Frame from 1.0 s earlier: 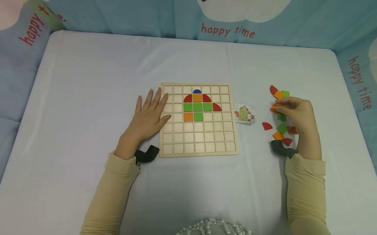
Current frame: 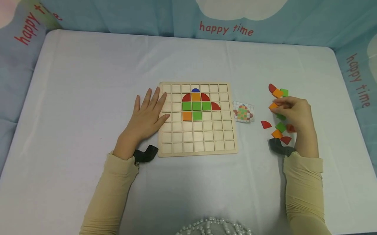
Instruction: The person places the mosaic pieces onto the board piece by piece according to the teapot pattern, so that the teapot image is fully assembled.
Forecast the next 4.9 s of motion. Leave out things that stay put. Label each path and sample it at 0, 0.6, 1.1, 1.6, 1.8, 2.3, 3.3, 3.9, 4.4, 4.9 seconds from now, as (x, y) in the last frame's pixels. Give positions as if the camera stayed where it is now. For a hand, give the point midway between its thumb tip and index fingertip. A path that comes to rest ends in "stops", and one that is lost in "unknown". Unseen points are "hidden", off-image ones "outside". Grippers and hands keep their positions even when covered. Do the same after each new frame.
orange square tile: (273, 106) (273, 108) (272, 102) (264, 101) (258, 101) (232, 102) (211, 114) (208, 115) stops
right hand: (272, 105) (270, 109) (271, 103) (263, 102) (258, 101) (230, 102) (210, 112) stops

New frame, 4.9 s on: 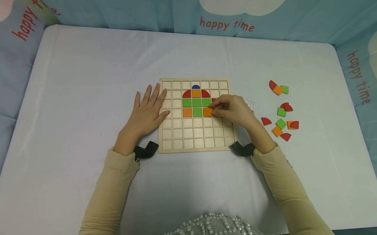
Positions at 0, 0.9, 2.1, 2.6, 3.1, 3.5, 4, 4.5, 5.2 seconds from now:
right hand: (208, 110) (208, 110) (259, 98) (274, 99) (286, 100) (289, 102) (288, 105) stops

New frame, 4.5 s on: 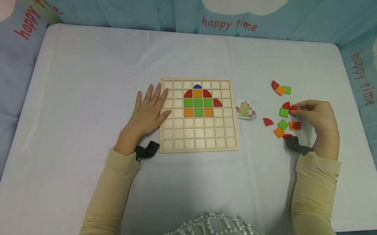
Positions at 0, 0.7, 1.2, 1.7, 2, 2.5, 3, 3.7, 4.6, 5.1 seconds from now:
red quarter-circle tile: (293, 108) (294, 106) (288, 103) (276, 101) (261, 99) (241, 101) (228, 110) stops
right hand: (291, 108) (291, 107) (287, 103) (276, 101) (261, 99) (238, 101) (226, 108) (226, 111) stops

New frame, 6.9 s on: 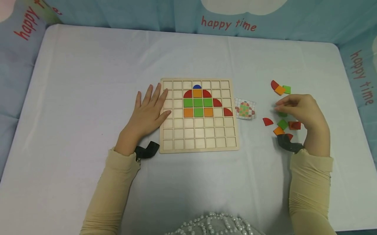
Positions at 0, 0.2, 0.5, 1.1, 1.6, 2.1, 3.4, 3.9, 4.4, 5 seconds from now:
green square tile: (282, 114) (282, 114) (282, 114) (282, 112) (281, 113) (278, 114) (262, 104) (245, 102) (222, 114) (201, 121)
right hand: (275, 107) (277, 107) (281, 107) (281, 110) (279, 113) (275, 114) (259, 106) (243, 104) (220, 115) (200, 120)

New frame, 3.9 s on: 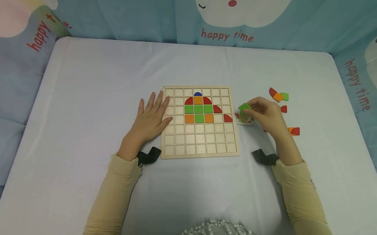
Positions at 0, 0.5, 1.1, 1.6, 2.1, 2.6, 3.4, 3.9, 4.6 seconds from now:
green square tile: (244, 108) (222, 119) (202, 126) (192, 128) stops
right hand: (242, 109) (220, 120) (201, 125) (190, 128) (189, 127) (199, 126) (239, 122) (252, 119) (251, 114)

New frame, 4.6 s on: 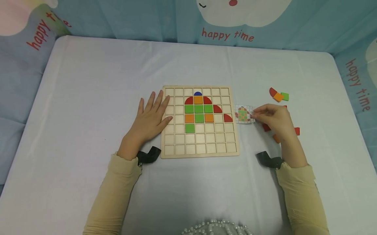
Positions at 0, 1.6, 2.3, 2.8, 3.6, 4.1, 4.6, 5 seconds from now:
orange square tile: (278, 97) (278, 97) (278, 97) (278, 96) (258, 93) (239, 99) (221, 110) (212, 117)
right hand: (251, 114) (279, 95) (279, 97) (279, 93) (259, 92) (240, 98) (220, 109) (213, 116)

